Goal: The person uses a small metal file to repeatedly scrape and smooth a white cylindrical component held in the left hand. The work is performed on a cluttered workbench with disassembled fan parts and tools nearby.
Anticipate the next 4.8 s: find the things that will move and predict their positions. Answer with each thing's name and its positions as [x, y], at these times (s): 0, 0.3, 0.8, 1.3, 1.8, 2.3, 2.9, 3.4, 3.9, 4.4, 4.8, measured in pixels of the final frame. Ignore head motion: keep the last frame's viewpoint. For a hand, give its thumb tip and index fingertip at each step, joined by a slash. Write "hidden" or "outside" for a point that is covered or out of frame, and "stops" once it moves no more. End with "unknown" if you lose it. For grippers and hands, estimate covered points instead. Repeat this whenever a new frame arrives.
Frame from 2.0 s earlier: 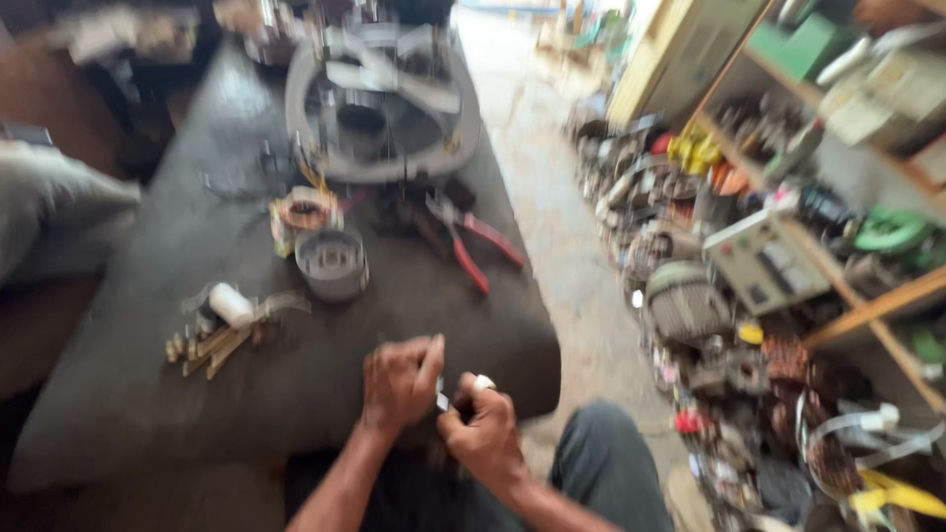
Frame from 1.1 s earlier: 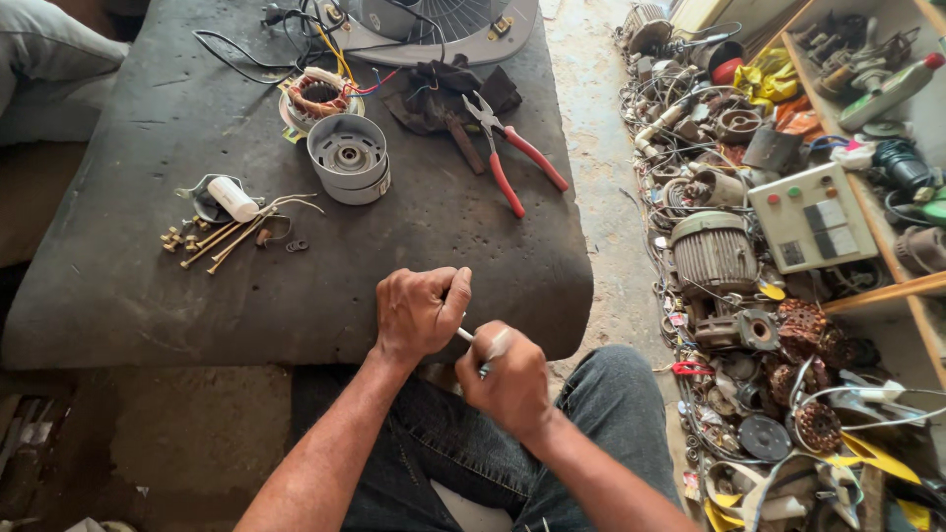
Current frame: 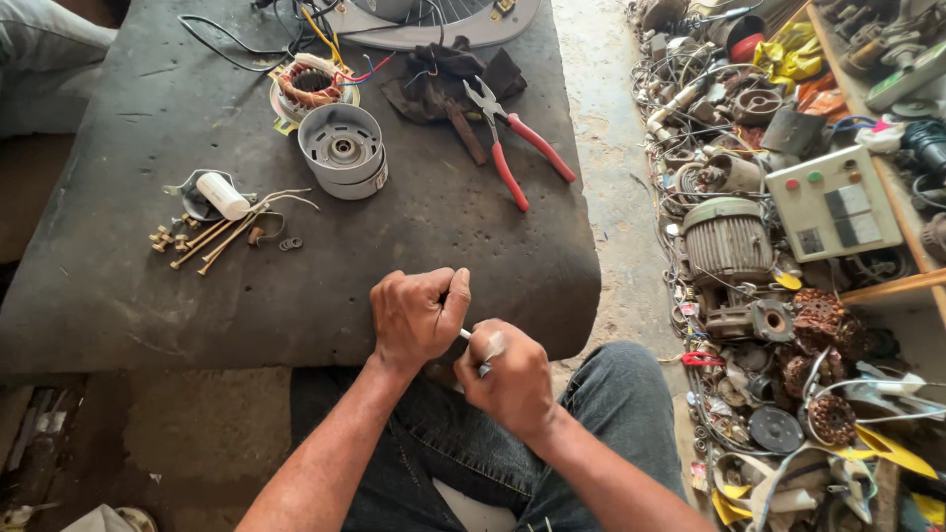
right hand: [473, 337]/[482, 339] [468, 338]/[476, 342] [477, 330]/[484, 340] [467, 347]/[473, 346] [471, 358]/[483, 359] [456, 352]/[468, 349] [452, 349]/[466, 352] [457, 349]/[471, 350] [456, 352]/[469, 350] [464, 348]/[469, 355] [468, 341]/[472, 351]

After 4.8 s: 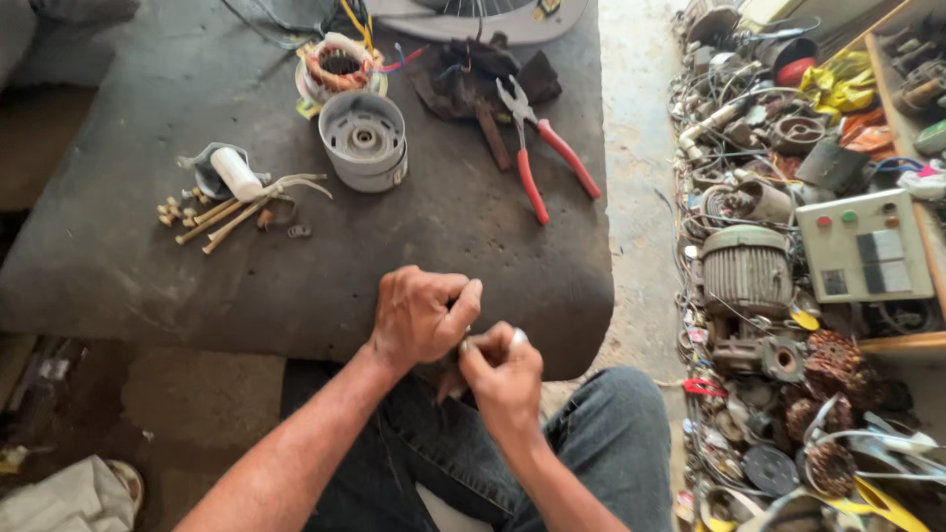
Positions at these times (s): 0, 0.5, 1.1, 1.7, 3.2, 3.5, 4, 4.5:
right hand: [470, 347]/[472, 359] [474, 347]/[474, 356] [462, 355]/[467, 356] [460, 365]/[468, 361] [462, 360]/[472, 359] [463, 361]/[473, 360] [462, 354]/[472, 353] [456, 351]/[463, 354]

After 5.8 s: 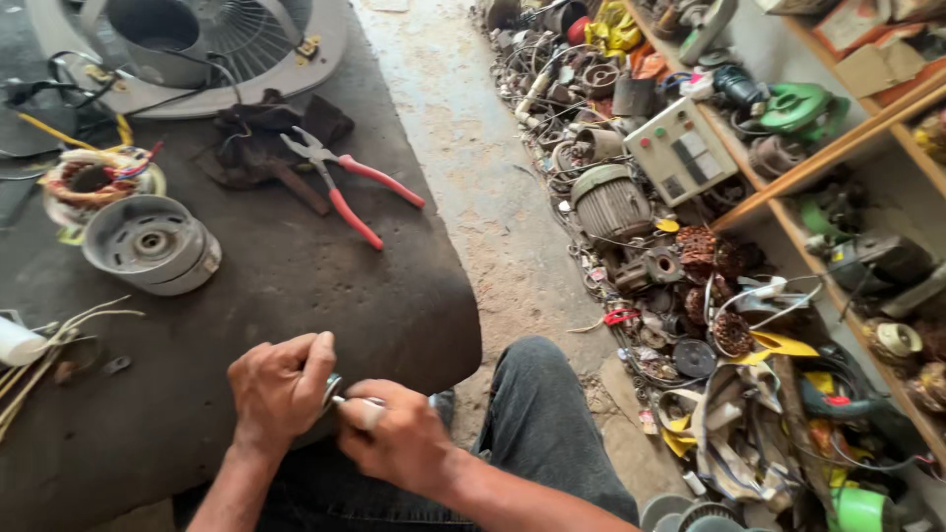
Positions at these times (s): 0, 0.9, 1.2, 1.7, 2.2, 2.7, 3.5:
motor rotor with silver shaft: [331, 396] [342, 380] [345, 371] [345, 372] [346, 379] [346, 379] [342, 386]
brown piece of sandpaper: hidden [369, 400] [357, 416] [346, 401] [345, 411] [346, 414] [347, 428]
left hand: [325, 332]/[318, 363] [336, 317]/[330, 350] [340, 319]/[327, 352] [340, 318]/[329, 351] [343, 316]/[334, 349] stops
right hand: [339, 420]/[345, 414] [356, 394]/[364, 392] [361, 383]/[370, 389] [357, 400]/[358, 389] [359, 402]/[361, 392] [359, 403]/[366, 395] [352, 398]/[358, 391]

